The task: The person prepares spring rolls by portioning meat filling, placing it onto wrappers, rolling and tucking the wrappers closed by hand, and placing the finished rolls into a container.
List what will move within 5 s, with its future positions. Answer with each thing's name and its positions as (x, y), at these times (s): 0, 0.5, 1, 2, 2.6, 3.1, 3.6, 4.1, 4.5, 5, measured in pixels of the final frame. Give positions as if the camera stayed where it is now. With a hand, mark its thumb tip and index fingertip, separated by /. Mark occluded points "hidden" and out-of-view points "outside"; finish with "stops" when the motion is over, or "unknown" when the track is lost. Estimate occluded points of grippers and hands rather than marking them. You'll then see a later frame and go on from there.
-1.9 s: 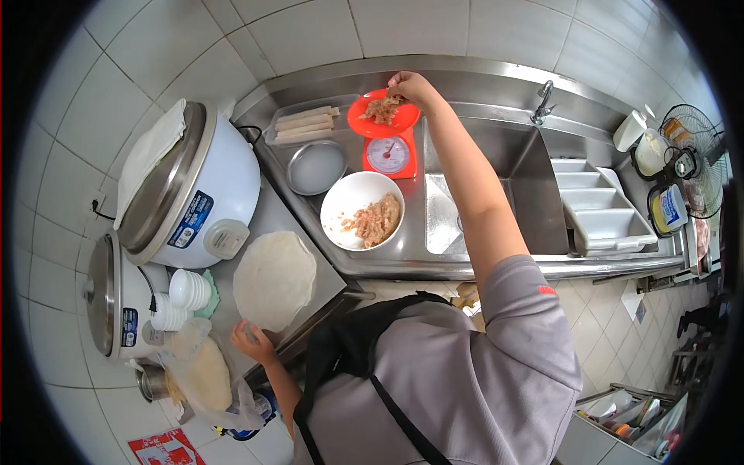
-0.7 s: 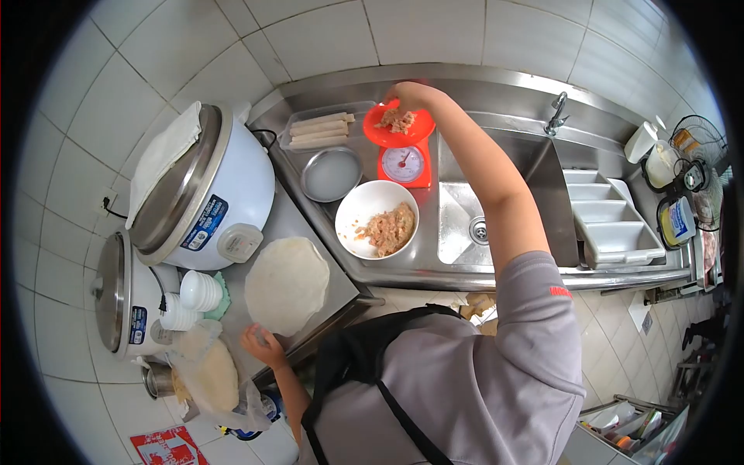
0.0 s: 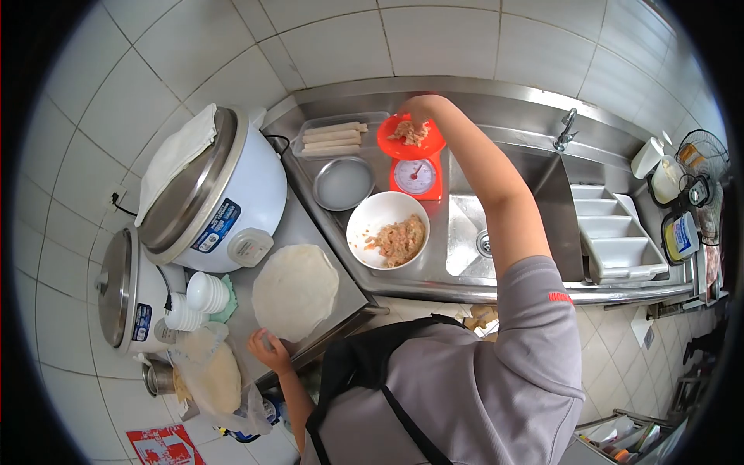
portion of minced meat filling: (409, 133) (407, 132) (398, 141) (387, 144) (275, 297) (283, 293) (279, 300) (275, 307) (272, 311) (284, 295)
left hand: (270, 336)/(265, 331) (271, 337)/(265, 331) (270, 338)/(264, 333) (269, 338)/(264, 332) (274, 301)/(268, 291) (285, 299)/(270, 283) (285, 311)/(276, 302) (275, 319)/(269, 313) (270, 320)/(265, 313) (286, 301)/(280, 293)
right hand: (424, 136)/(398, 118) (422, 138)/(397, 123) (407, 151)/(389, 142) (377, 153)/(379, 148) (283, 296)/(269, 290) (297, 291)/(291, 281) (295, 298)/(287, 291) (284, 307)/(278, 303) (282, 307)/(279, 304) (297, 295)/(294, 287)

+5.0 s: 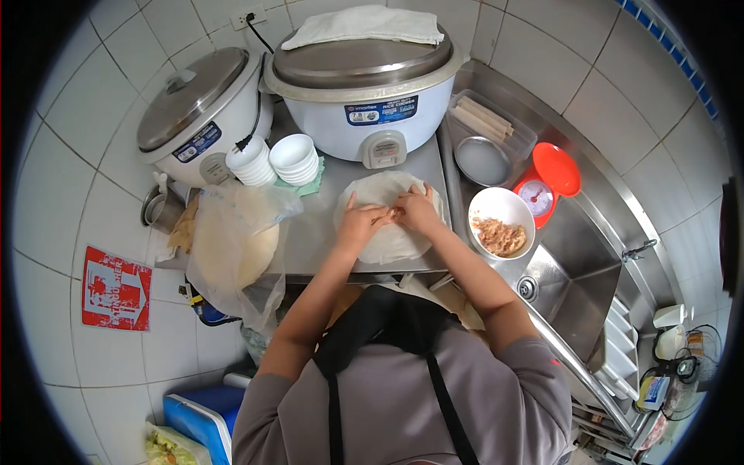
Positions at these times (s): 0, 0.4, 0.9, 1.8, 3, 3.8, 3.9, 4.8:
portion of minced meat filling: (389, 214) (401, 212) (407, 210) (405, 213) (383, 219) (393, 216) (395, 216) (404, 214)
left hand: (389, 220)/(387, 210) (407, 218)/(402, 204) (416, 208)/(414, 205) (403, 226)/(398, 214) (354, 234)/(352, 217) (423, 204)/(421, 198) (423, 203)/(419, 201) (401, 208)/(401, 206)
right hand: (395, 221)/(396, 213) (408, 224)/(408, 206) (421, 222)/(416, 202) (428, 219)/(424, 209) (415, 221)/(408, 197) (420, 203)/(423, 166) (423, 201)/(429, 164) (416, 203)/(414, 203)

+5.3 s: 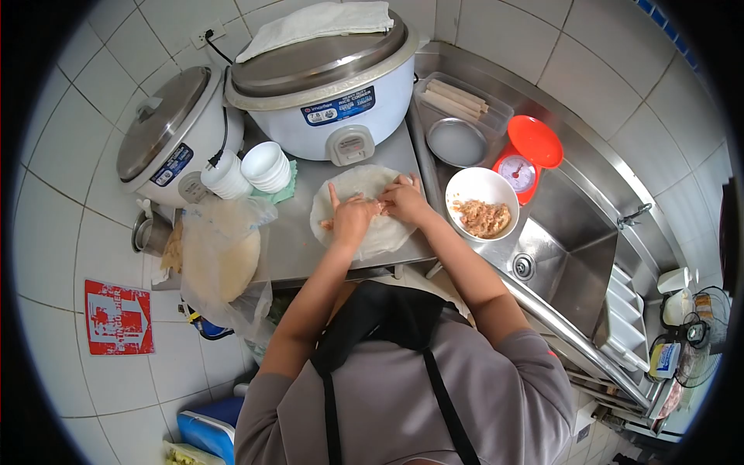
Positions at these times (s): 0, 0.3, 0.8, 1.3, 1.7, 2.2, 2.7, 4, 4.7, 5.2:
portion of minced meat filling: (379, 209) (379, 209) (369, 211) (363, 210) hidden hidden hidden hidden hidden hidden
spring roll wrapper: (367, 215) (367, 215) (366, 213) (362, 202) (358, 198) (367, 188) (364, 191) (361, 205) (363, 206) (363, 212)
left hand: (377, 212)/(377, 206) (383, 216)/(380, 205) (367, 243)/(363, 236) (362, 233)/(356, 230) (335, 199)/(327, 197) (337, 181)/(332, 180) (331, 178)/(340, 181) (349, 231)/(342, 219) (376, 224)/(371, 210) (341, 237)/(340, 222)
right hand: (385, 212)/(380, 204) (391, 212)/(385, 202) (406, 191)/(407, 186) (404, 213)/(400, 204) (391, 181)/(389, 177) (342, 206)/(340, 200) (325, 228)/(326, 219) (389, 219)/(387, 204) (381, 186)/(379, 183) (389, 221)/(388, 210)

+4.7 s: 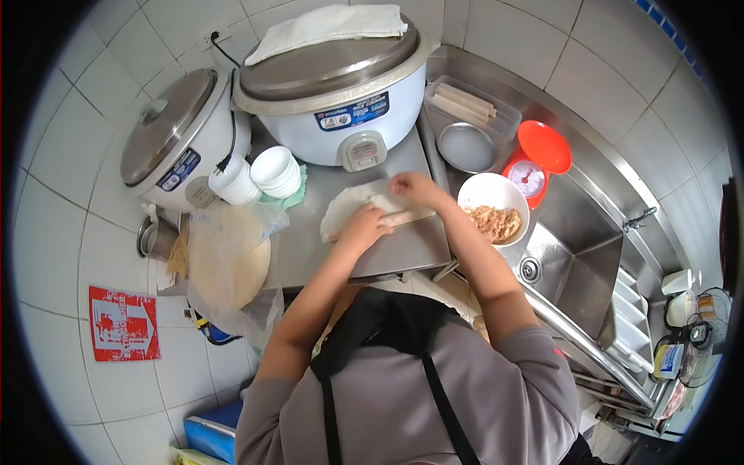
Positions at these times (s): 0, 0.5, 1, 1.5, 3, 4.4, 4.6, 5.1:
spring roll wrapper: (374, 212) (375, 217) (368, 213) (368, 209) (377, 213) (373, 209) (368, 205) (375, 191)
left hand: (389, 230)/(384, 216) (354, 243)/(352, 228) (343, 232)/(343, 225) (360, 222)/(357, 208) (337, 236)/(319, 216) (366, 225)/(365, 213) (361, 213)/(361, 202) (367, 204)/(363, 187)
right hand: (393, 192)/(391, 188) (402, 228)/(401, 217) (398, 203)/(399, 200) (372, 209)/(369, 203) (341, 220)/(356, 208) (386, 205)/(384, 203) (375, 207)/(375, 201) (400, 194)/(390, 170)

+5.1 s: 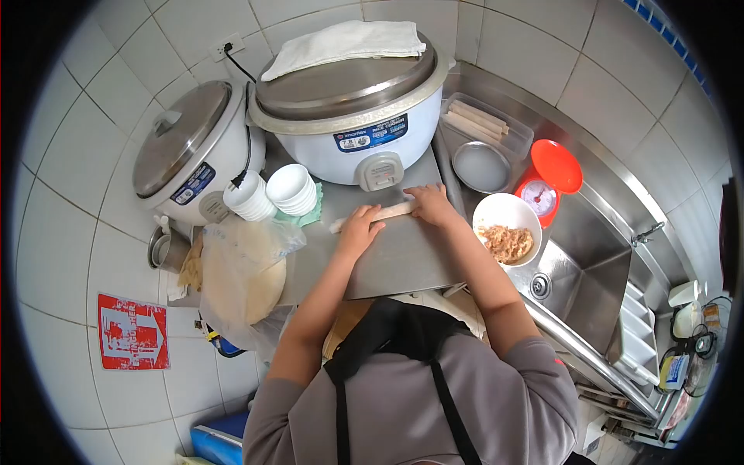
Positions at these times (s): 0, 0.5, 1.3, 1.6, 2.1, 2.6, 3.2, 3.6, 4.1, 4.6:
spring roll wrapper: (392, 212) (388, 185) (381, 254) (368, 260) (368, 250) (344, 219) (387, 213) (377, 218) (376, 244) (372, 267)
left hand: (383, 224)/(379, 207) (406, 186)/(393, 175) (414, 246)/(402, 240) (399, 244)/(385, 236) (398, 215)/(387, 219) (264, 165)/(290, 185) (399, 210)/(404, 215) (394, 189)/(394, 190) (403, 228)/(391, 227) (403, 250)/(398, 244)
right hand: (416, 214)/(406, 190) (407, 203)/(404, 185) (402, 225)/(376, 227) (393, 233)/(373, 239) (372, 209)/(351, 195) (373, 253)/(360, 241) (403, 159)/(373, 143) (397, 218)/(385, 201) (398, 236)/(383, 224) (399, 246)/(380, 250)

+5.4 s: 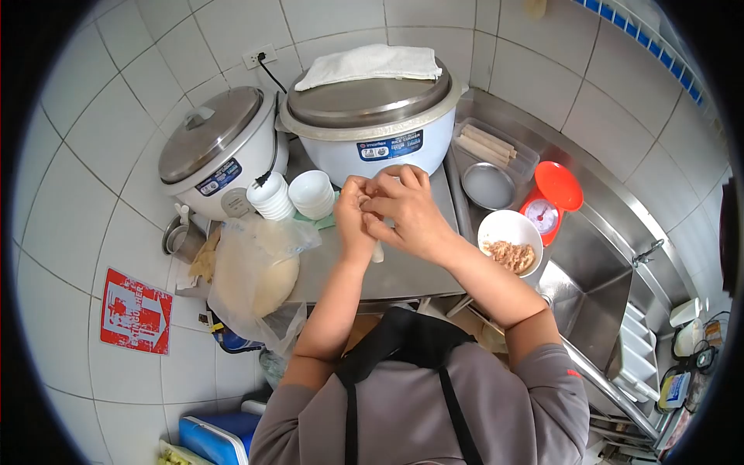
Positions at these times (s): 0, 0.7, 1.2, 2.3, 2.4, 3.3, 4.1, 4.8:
spring roll wrapper: (374, 235) (387, 237) (407, 247) (407, 251) (408, 251) (401, 236) (400, 239) (494, 153)
left hand: (379, 192)/(373, 192) (328, 206)/(357, 203) (381, 262)/(377, 244) (379, 262)/(368, 238) (381, 263)/(370, 238) (397, 245)/(382, 219) (384, 242)/(385, 225) (388, 266)/(380, 254)
right hand: (368, 219)/(371, 209) (409, 248)/(407, 234) (433, 229)/(439, 212) (405, 262)/(413, 240) (401, 263)/(411, 241) (407, 239)/(419, 215) (410, 247)/(406, 234) (487, 147)/(483, 147)

